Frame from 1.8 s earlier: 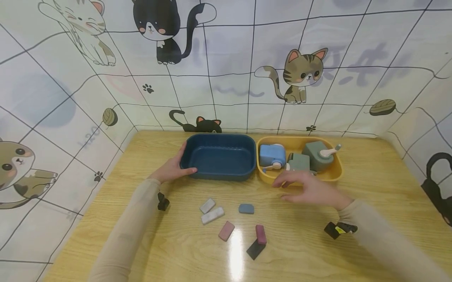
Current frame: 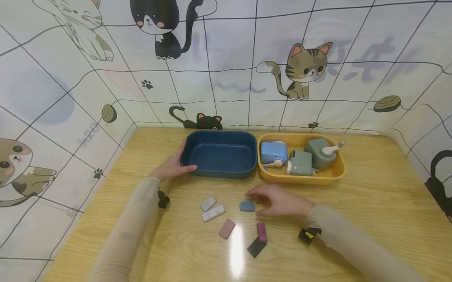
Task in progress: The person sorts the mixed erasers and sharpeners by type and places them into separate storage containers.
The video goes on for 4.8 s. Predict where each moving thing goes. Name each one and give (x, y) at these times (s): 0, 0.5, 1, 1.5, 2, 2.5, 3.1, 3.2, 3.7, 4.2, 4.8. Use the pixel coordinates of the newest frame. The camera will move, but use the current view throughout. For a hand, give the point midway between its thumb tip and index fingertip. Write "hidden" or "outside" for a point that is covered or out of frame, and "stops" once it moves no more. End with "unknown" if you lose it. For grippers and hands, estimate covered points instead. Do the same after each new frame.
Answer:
blue eraser: (247, 206) (247, 206) (247, 206) (247, 207) (246, 205) (248, 199) (247, 190) (246, 188) (243, 183) (238, 176) (229, 166)
right hand: (253, 206) (249, 209) (247, 209) (247, 210) (247, 207) (248, 201) (247, 191) (246, 190) (243, 186) (238, 177) (229, 167)

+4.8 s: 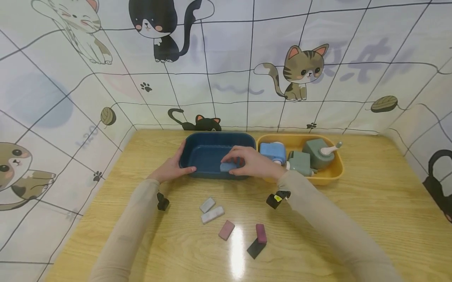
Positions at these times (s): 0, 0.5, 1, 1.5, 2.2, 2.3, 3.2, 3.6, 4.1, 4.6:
blue eraser: (228, 167) (224, 158) (222, 151) (226, 147) (227, 149) (231, 158) stops
right hand: (228, 168) (224, 160) (223, 152) (227, 147) (229, 147) (229, 147) (230, 151) (230, 154) (229, 159) (227, 165)

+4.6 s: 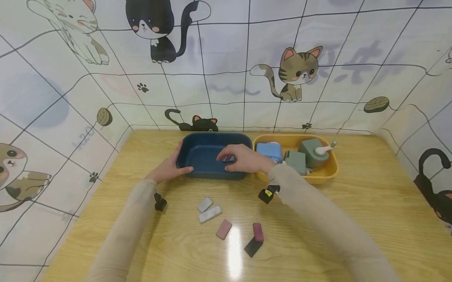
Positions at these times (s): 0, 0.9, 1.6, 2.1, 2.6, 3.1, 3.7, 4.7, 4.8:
magenta eraser: (258, 232) (258, 232) (258, 232) (258, 232) (257, 232) (254, 226) (253, 219) (256, 203) (256, 201)
right hand: (224, 165) (248, 193) (263, 217) (261, 228) (258, 229) (256, 226) (256, 220) (261, 204) (261, 202)

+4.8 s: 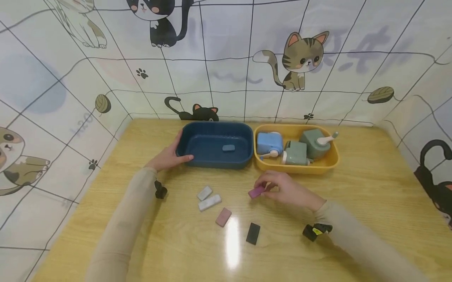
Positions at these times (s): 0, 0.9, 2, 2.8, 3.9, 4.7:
magenta eraser: (256, 191) (254, 170) (240, 150) (230, 143) (224, 139) (206, 146)
right hand: (261, 192) (258, 172) (245, 150) (235, 142) (227, 138) (229, 144)

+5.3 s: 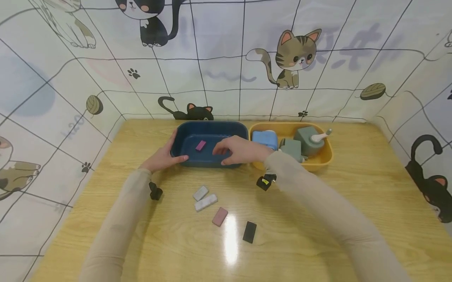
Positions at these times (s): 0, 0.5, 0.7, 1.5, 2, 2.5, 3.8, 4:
right hand: (220, 159) (217, 174) (217, 178) (224, 192) (230, 199) (237, 205) (252, 232) (252, 234)

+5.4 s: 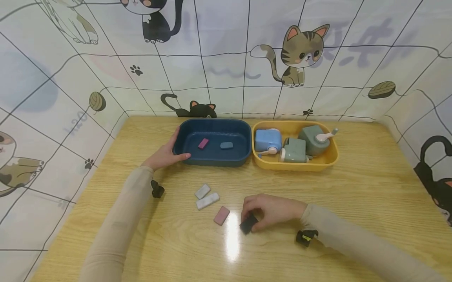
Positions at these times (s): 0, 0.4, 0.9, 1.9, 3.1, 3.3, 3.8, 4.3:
black eraser: (249, 223) (247, 216) (246, 208) (244, 197) (237, 177) (236, 172) (234, 165) (231, 159)
right hand: (249, 227) (248, 220) (247, 212) (245, 199) (238, 179) (238, 175) (235, 167) (230, 161)

